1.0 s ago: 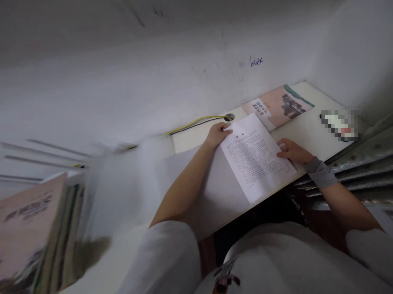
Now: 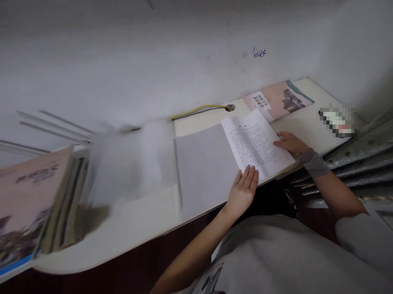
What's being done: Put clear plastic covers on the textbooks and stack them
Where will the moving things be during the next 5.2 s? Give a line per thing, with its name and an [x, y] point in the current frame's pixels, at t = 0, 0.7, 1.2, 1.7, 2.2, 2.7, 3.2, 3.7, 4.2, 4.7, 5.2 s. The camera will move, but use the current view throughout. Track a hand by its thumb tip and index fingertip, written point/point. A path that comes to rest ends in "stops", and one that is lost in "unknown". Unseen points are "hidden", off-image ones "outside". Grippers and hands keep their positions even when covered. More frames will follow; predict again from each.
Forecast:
white and green calligraphy textbook: [233, 160] [238, 157] [240, 155] [235, 158] [236, 157] [246, 143] [259, 144] stops
clear plastic book cover: [233, 162] [239, 158] [242, 155] [236, 159] [236, 159] [231, 160] [231, 160] [233, 160] stops
left hand: [252, 184]/[259, 172] [247, 147]/[232, 139] [251, 150]/[244, 139] [177, 175]/[179, 170] [181, 179]/[181, 183] [245, 120]/[243, 130] [241, 161]/[228, 151] [243, 164]/[232, 151] stops
right hand: [272, 144]/[274, 140] [275, 145]/[277, 139] [275, 138]/[277, 133] [241, 182]/[234, 168] [235, 191]/[231, 176] [274, 123]/[251, 131] [275, 140]/[278, 142] [280, 137]/[275, 131] [281, 136]/[277, 133] [285, 137]/[282, 133] [288, 146]/[287, 146]

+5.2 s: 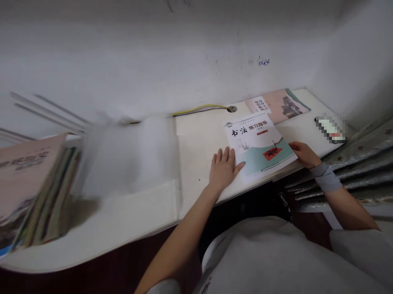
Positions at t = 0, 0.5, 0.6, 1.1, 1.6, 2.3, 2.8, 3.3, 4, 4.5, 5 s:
left hand: [243, 164]/[233, 150] [239, 163]/[233, 153] [239, 163]/[233, 153] [240, 163]/[234, 151] [240, 163]/[235, 151] [258, 179]/[251, 156] [257, 178]/[254, 155] [258, 178]/[254, 154] [289, 143]/[281, 151] [276, 145]/[271, 150] [256, 145]/[252, 148]
right hand: [286, 148]/[285, 148] [285, 152]/[292, 153] [286, 151]/[293, 152] [285, 148]/[286, 146] [283, 143]/[281, 140] [287, 146]/[284, 142] [288, 145]/[284, 141] [292, 146]/[284, 146] [289, 149]/[279, 147] [292, 148]/[289, 141] [276, 156]/[273, 138]

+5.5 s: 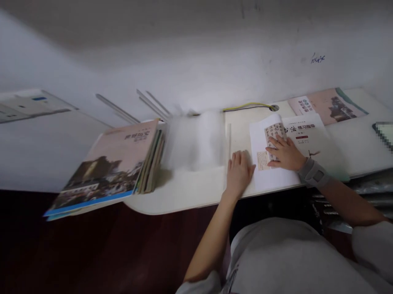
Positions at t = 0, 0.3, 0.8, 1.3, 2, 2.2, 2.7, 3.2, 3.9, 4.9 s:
left hand: [252, 165]/[244, 152] [249, 164]/[245, 157] [246, 163]/[247, 158] [247, 163]/[247, 155] [253, 155]/[248, 146] [252, 140]/[248, 133] [245, 134]/[249, 135] unknown
right hand: [268, 163]/[266, 149] [272, 160]/[268, 149] [261, 174]/[257, 158] [255, 179]/[253, 163] [255, 143]/[256, 129] [255, 144]/[255, 130] [254, 144]/[254, 130] [255, 147]/[253, 133] [255, 162]/[254, 151] [254, 175]/[251, 160]

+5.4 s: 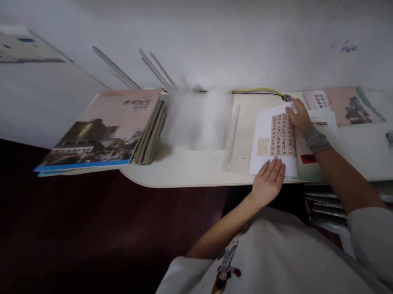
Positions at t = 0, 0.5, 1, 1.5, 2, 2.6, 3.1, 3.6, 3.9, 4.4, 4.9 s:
white and green calligraphy textbook: [294, 144] [290, 145] [288, 144] [287, 144] [287, 145] [287, 148] [286, 149] [328, 147] [308, 147] [319, 139] [313, 146]
clear plastic book cover: [284, 143] [284, 143] [284, 143] [284, 143] [284, 143] [284, 143] [282, 150] [310, 136] [308, 144] [321, 136] [317, 145]
left hand: [280, 177]/[285, 168] [271, 178]/[276, 168] [267, 177]/[273, 166] [276, 178]/[280, 168] [276, 178]/[282, 167] [282, 188]/[282, 174] [223, 162]/[217, 158] [303, 137]/[296, 147] [283, 120]/[276, 115] [294, 129]/[291, 123] [319, 148]/[312, 130]
right hand: [284, 109]/[287, 99] [277, 123]/[279, 107] [276, 123]/[275, 109] [274, 123]/[275, 110] [272, 127]/[272, 116] [268, 132]/[270, 120] [264, 171]/[265, 155] [294, 175]/[320, 151] [349, 165]/[355, 153] [355, 142]/[335, 137] [381, 149]/[366, 145]

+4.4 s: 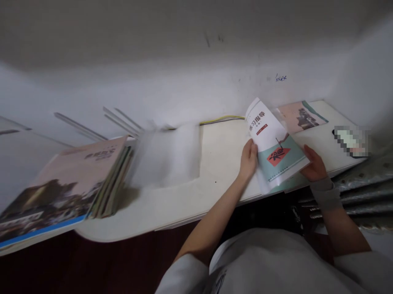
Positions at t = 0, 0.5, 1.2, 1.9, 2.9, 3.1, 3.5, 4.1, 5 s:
white and green calligraphy textbook: [278, 149] [279, 155] [280, 160] [260, 173] [252, 174] stops
clear plastic book cover: [279, 145] [282, 154] [282, 158] [260, 170] [252, 171] [251, 172] [255, 169] [254, 172] [253, 172]
left hand: [254, 146]/[253, 140] [282, 156]/[275, 142] [287, 152]/[283, 140] [222, 165]/[220, 168] [210, 152]/[210, 153] [211, 152]/[210, 149] [251, 167]/[241, 157] [235, 166]/[227, 156] [234, 160]/[229, 151]
right hand: [303, 145]/[291, 144] [322, 146]/[315, 144] [298, 138]/[296, 135] [280, 145]/[278, 147] [271, 140]/[270, 140] [271, 138]/[269, 139] [272, 139]/[269, 136] [267, 157]/[266, 148] [247, 159]/[247, 148]

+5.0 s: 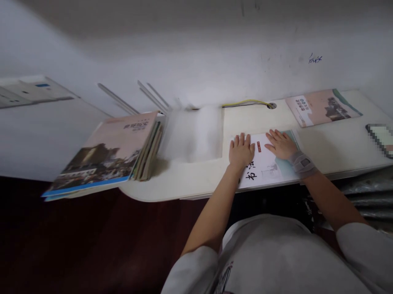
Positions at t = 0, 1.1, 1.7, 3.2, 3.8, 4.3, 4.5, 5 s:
white and green calligraphy textbook: [270, 159] [267, 159] [269, 158] [268, 160] [269, 159] [267, 159] [265, 156] [304, 113]
clear plastic book cover: [270, 159] [267, 159] [269, 158] [268, 160] [269, 159] [267, 159] [265, 156] [304, 113]
right hand: [267, 145]/[267, 134] [279, 136]/[279, 129] [288, 133]/[285, 130] [281, 141]/[280, 132] [284, 141]/[282, 132] [283, 141]/[281, 132] [287, 141]/[287, 132] [341, 121]/[339, 117]

